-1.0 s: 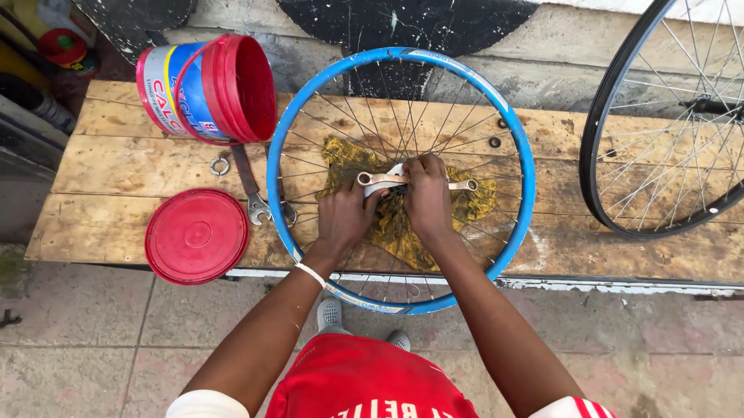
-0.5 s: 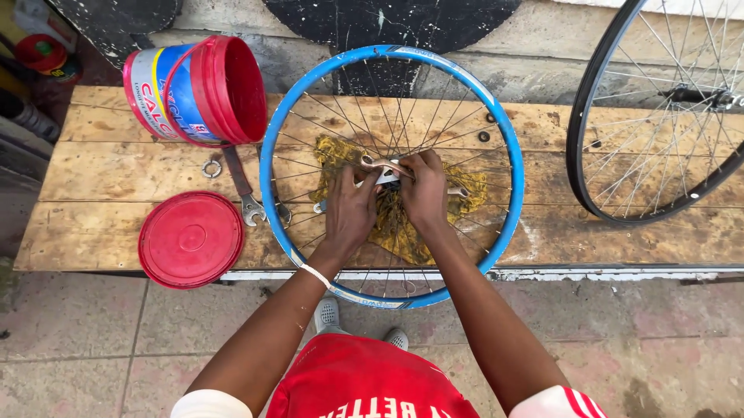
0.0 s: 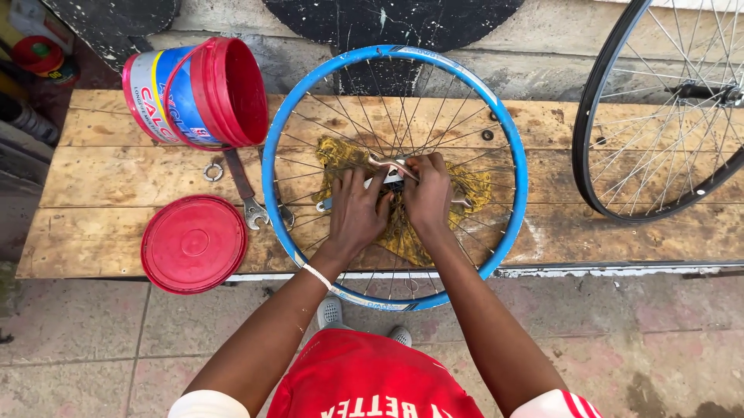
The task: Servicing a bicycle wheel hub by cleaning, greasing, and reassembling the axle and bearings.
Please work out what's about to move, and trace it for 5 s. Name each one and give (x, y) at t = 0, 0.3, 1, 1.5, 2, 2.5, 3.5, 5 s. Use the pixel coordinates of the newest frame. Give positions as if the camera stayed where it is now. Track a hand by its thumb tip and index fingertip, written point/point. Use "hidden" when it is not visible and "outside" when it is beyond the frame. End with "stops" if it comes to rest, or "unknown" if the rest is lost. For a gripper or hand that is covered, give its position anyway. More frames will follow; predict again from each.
blue-rimmed bicycle wheel: (394, 178) (394, 178) (438, 167) (452, 161) (458, 159) (435, 163) (453, 169) (451, 171)
double-ended ring spanner: (418, 181) (429, 188) (413, 202) (403, 210) (412, 216) (421, 223) (415, 229) (404, 221)
flat cone wrench with blue handle: (359, 189) (362, 190) (379, 171) (391, 169) (400, 178) (387, 182) (396, 176) (393, 177)
left hand: (391, 191)/(386, 167) (389, 186)/(398, 159) (394, 166)/(401, 125) (417, 159)/(417, 119) (425, 166)/(422, 120) (406, 171)/(409, 128) (416, 166)/(421, 124) (417, 170)/(419, 124)
right hand: (404, 171)/(409, 165) (414, 181)/(415, 170) (544, 213)/(526, 227) (429, 163)/(418, 154) (433, 156)/(419, 151) (422, 167)/(412, 168) (437, 170)/(421, 172) (426, 173)/(421, 163)

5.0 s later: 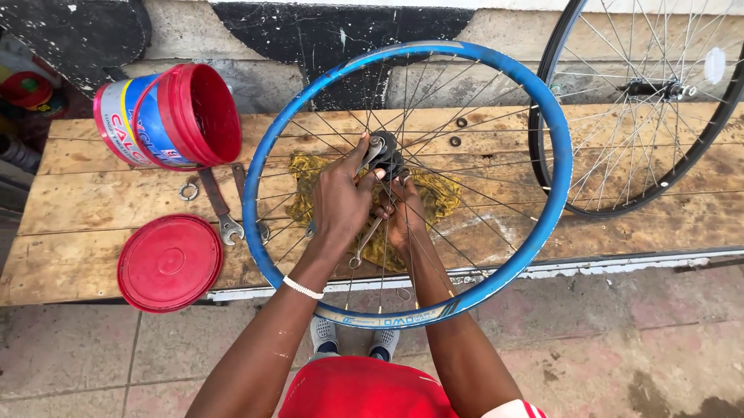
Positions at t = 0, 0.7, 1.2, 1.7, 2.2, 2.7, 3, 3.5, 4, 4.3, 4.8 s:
blue-rimmed bicycle wheel: (401, 176) (396, 182) (379, 186) (371, 193) stops
double-ended ring spanner: (373, 229) (385, 238) (517, 225) (500, 255) (428, 188) (411, 179) (401, 178) (400, 172) (398, 172) (403, 172) (403, 159)
flat cone wrench with blue handle: (348, 186) (346, 193) (343, 199) (350, 198) (346, 195) (338, 199) stops
left hand: (370, 177)/(368, 135) (367, 183)/(363, 145) (359, 188)/(355, 153) (363, 201)/(361, 167) (365, 191)/(364, 169) (366, 187)/(364, 168) (364, 187)/(359, 167) stops
right hand: (391, 181)/(386, 172) (393, 187)/(393, 185) (503, 206)/(494, 203) (507, 210)/(509, 220) (397, 182)/(396, 175) (372, 172)/(375, 164) (371, 175)/(370, 169) (371, 175)/(371, 165) stops

